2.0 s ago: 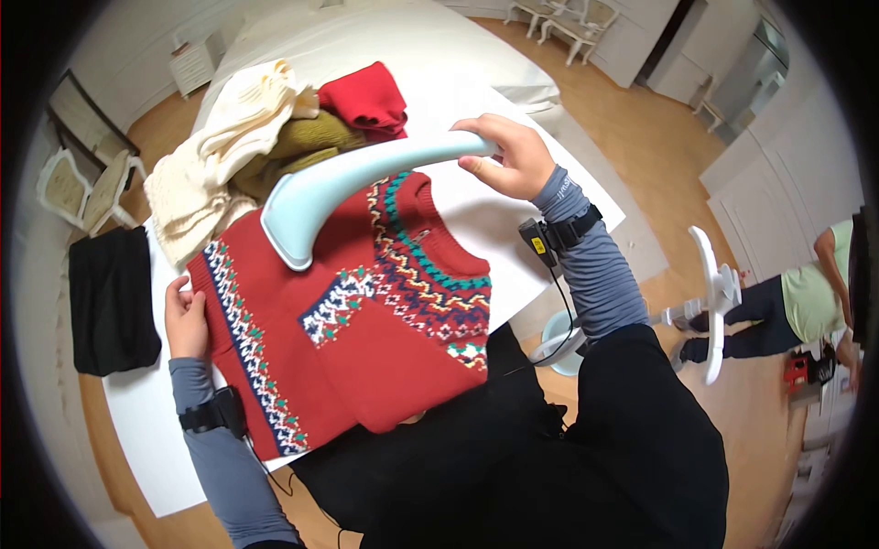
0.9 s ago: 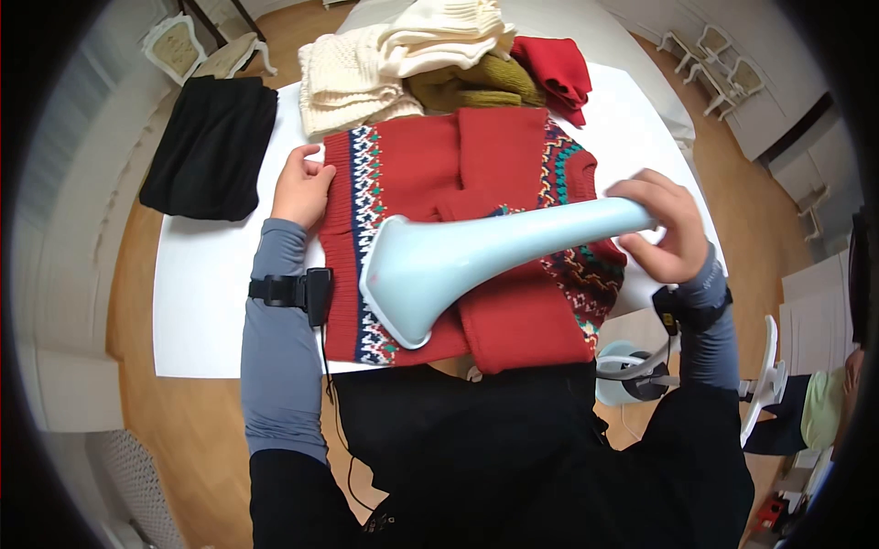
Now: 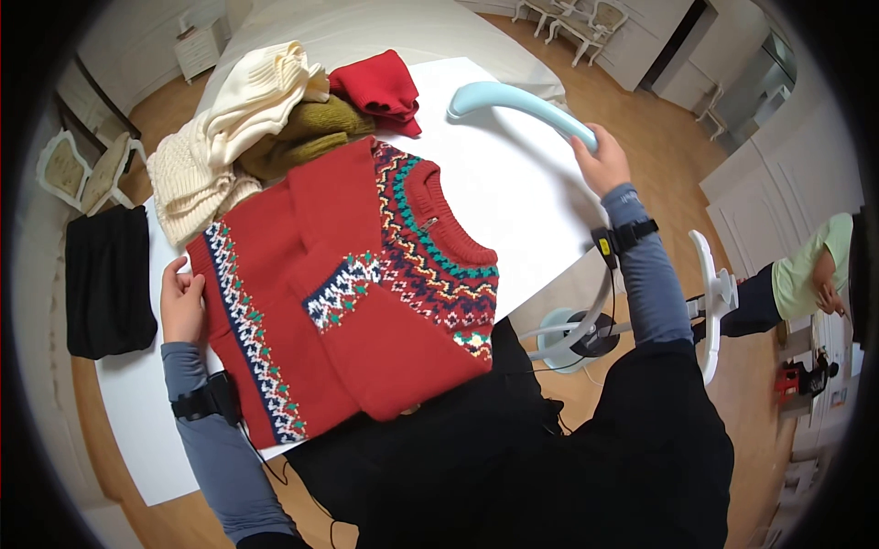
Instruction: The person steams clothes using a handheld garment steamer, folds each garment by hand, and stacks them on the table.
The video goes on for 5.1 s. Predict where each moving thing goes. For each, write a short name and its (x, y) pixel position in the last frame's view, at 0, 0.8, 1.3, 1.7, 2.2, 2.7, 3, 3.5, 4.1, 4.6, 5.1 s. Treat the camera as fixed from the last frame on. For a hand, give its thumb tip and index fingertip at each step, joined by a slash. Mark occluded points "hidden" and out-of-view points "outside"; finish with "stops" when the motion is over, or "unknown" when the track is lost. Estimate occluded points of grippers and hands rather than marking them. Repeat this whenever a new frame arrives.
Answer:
light blue garment steamer head: (515, 99) (452, 56) (425, 77) (425, 77) hidden hidden hidden hidden (450, 63) (503, 6) (381, 192)
red patterned sweater: (343, 291) (343, 291) (343, 291) (341, 299) (339, 294) (366, 327) (360, 322) (358, 304) (359, 305) (355, 311) (346, 314)
left hand: (197, 277)/(186, 259) (198, 278)/(190, 260) (202, 265)/(185, 243) (200, 262)/(205, 254) (156, 355)/(161, 329) (156, 309)/(172, 313) (208, 305)/(212, 294) (215, 305)/(220, 310) (211, 302)/(223, 316) (216, 312)/(223, 318) (213, 313)/(223, 321)
right hand: (575, 139)/(585, 126) (472, 100)/(488, 91) (448, 100)/(453, 97) (369, 169)/(387, 141) (439, 153)/(422, 128) (448, 236)/(431, 233) (429, 242)/(429, 216) (452, 119)/(446, 111) (478, 96)/(495, 88) (520, 75)/(537, 71) (498, 171)/(492, 127)

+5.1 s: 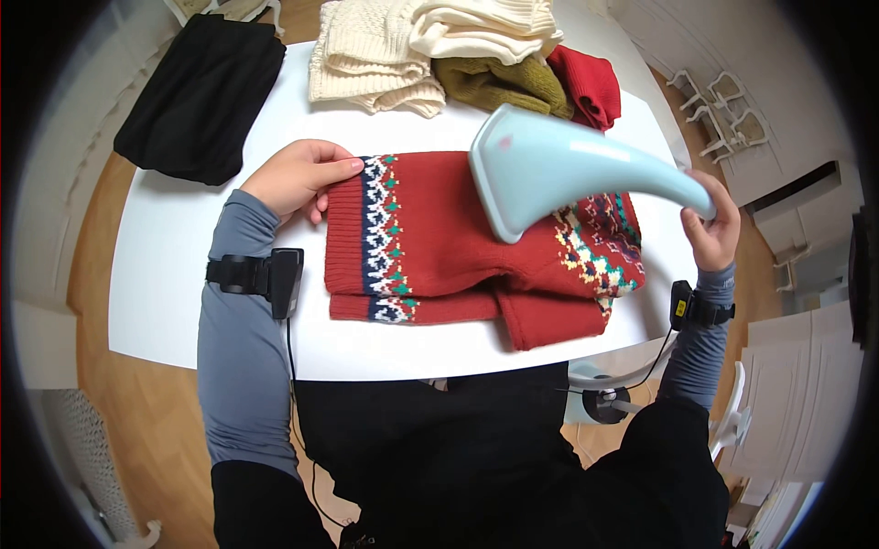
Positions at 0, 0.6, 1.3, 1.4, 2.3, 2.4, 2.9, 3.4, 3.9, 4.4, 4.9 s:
light blue garment steamer head: (584, 165) (534, 196) (690, 200) (692, 190) (659, 149) (663, 151) (672, 162) (676, 166) (670, 162) (662, 155) (678, 169)
red patterned sweater: (474, 247) (484, 252) (487, 239) (488, 235) (488, 239) (485, 240) (515, 241) (525, 237) (629, 157) (546, 250) (471, 222)
left hand: (358, 162)/(355, 178) (355, 153)/(353, 168) (349, 151)/(346, 164) (348, 149)/(346, 167) (354, 154)/(347, 170) (355, 156)/(346, 170) (471, 167)/(454, 124) (566, 226)/(555, 192) (657, 181)/(684, 136) (564, 319)/(559, 278) (368, 220)/(308, 219)
right hand: (683, 207)/(689, 174) (645, 235)/(650, 188) (725, 273)/(732, 258) (722, 264)/(729, 251) (662, 176)/(677, 153) (666, 173)/(679, 156) (676, 189)/(683, 171) (671, 189)/(677, 171) (669, 187)/(674, 167) (662, 185)/(671, 162) (686, 226)/(699, 197)

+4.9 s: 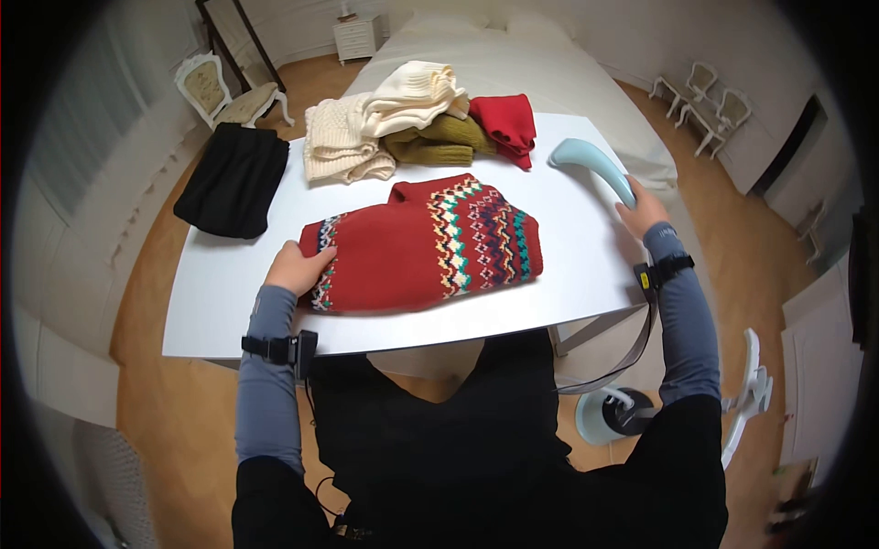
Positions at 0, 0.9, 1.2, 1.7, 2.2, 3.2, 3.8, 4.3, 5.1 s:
light blue garment steamer head: (593, 159) (380, 212) (374, 231) (539, 187) (601, 162) (551, 109) (571, 121) stops
red patterned sweater: (419, 250) (406, 255) (413, 262) (423, 242) (423, 246) (428, 255) (424, 252) (427, 246) (475, 224)
left hand: (333, 250)/(302, 257) (324, 213)/(335, 208) (324, 214)/(334, 206) (325, 215)/(332, 207) (325, 217)/(332, 210) (330, 214)/(335, 205) (328, 214)/(334, 209) (328, 231)/(335, 218) (486, 172)/(484, 136)
right hand: (620, 207)/(627, 176) (449, 237)/(422, 193) (448, 250)/(419, 208) (592, 240)/(589, 196) (614, 214)/(630, 192) (563, 138)/(573, 122) (554, 129)/(563, 123) (486, 183)/(484, 179) (501, 193)/(469, 212)

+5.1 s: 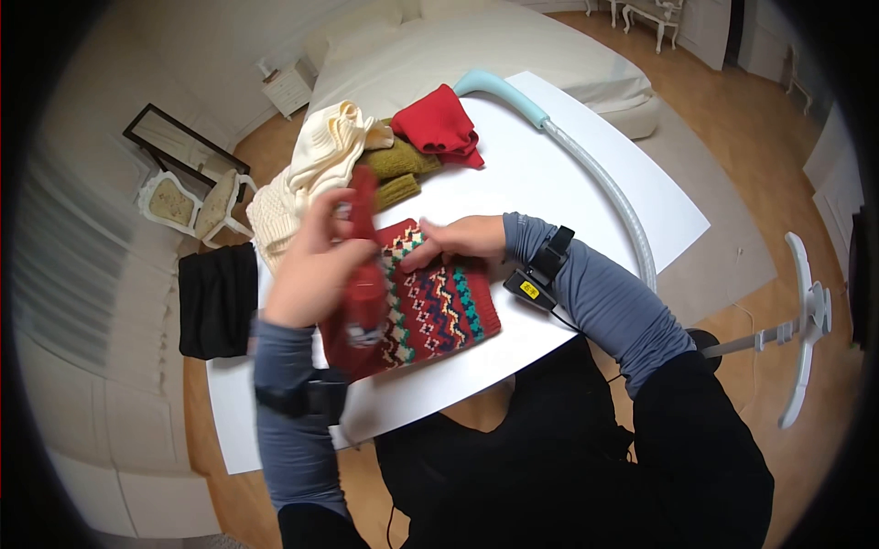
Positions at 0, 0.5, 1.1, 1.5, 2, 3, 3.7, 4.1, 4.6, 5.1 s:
red patterned sweater: (398, 295) (425, 292) (416, 300) (408, 290) (402, 288) (413, 118) stops
left hand: (367, 249)/(356, 200) (401, 272)/(382, 227) (378, 290)/(353, 257) (326, 297)/(350, 281) (332, 297)/(349, 261) (344, 270)/(358, 259) (341, 272)/(353, 261) (339, 276)/(350, 265) stops
right hand: (417, 243)/(404, 268) (423, 240)/(433, 235) (422, 273)/(413, 230) (413, 261)/(398, 216) (414, 268)/(391, 232) (429, 110)/(452, 93) (455, 153)/(463, 166) (443, 161)/(451, 172) (440, 167)/(451, 179) (434, 174)/(447, 187)

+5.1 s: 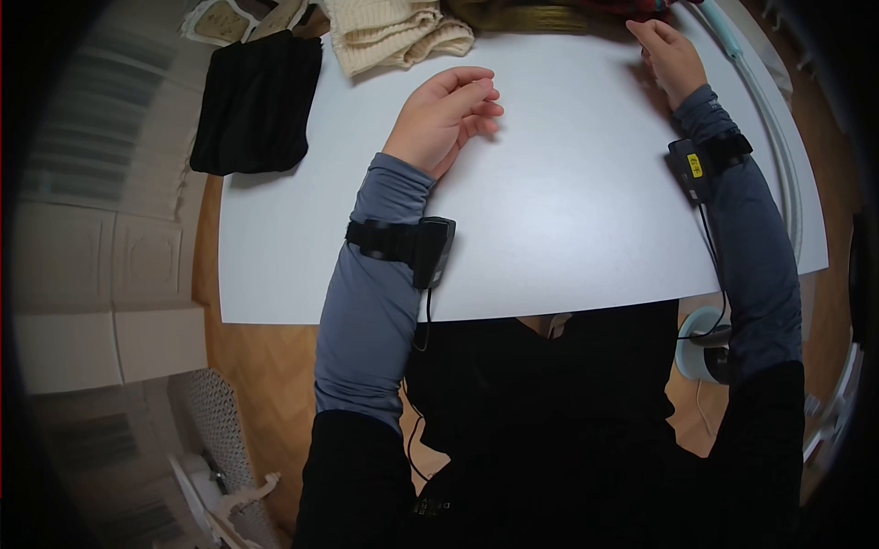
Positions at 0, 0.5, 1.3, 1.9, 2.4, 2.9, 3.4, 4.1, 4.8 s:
black skirt: (255, 103) (255, 103) (255, 103) (255, 103) (252, 98) (180, 83) (606, 74) (464, 183) (426, 182)
left hand: (482, 81)/(492, 78) (424, 44)/(424, 44) (428, 76)/(431, 80) (280, 115)/(212, 106) (190, 131)/(177, 131) (102, 138)/(83, 126) outside (431, 273)/(438, 169) (248, 176)/(254, 149)
right hand: (633, 22)/(642, 45) (603, 22)/(610, 43) (628, 11)/(639, 28) (627, 7)/(641, 23) (618, 7)/(633, 28) (613, 9)/(628, 30) (610, 25)/(602, 6) (618, 7)/(625, 23) (604, 29)/(609, 47)

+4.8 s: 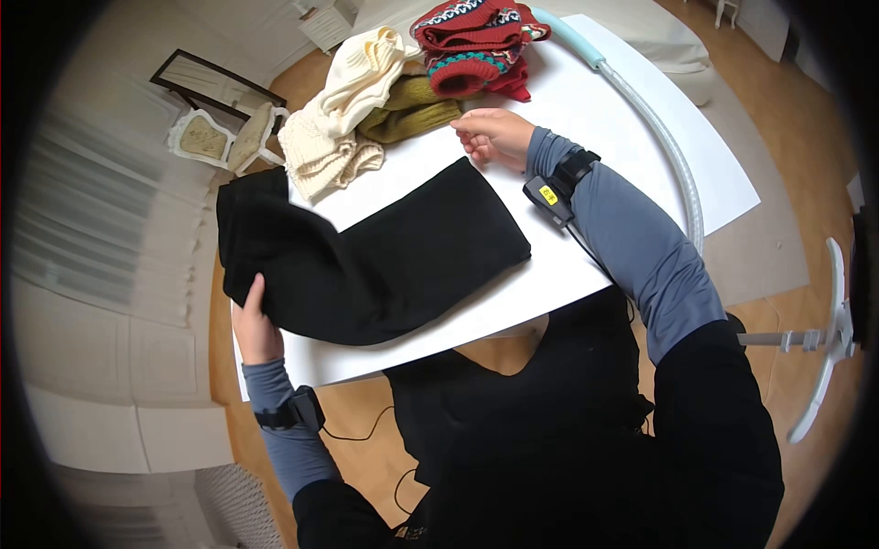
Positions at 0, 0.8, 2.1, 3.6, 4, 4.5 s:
black skirt: (378, 268) (416, 287) (407, 251) (405, 266) (413, 248) (446, 237)
left hand: (260, 278)/(260, 261) (284, 312)/(295, 303) (286, 258)/(294, 242) (293, 255)/(294, 245) (296, 257)/(293, 243) (289, 251)/(294, 246)
right hand: (453, 124)/(463, 134) (506, 170)/(490, 169) (498, 156)/(485, 153) (553, 234)/(573, 213) (541, 180)/(558, 163) (573, 72)/(591, 46)

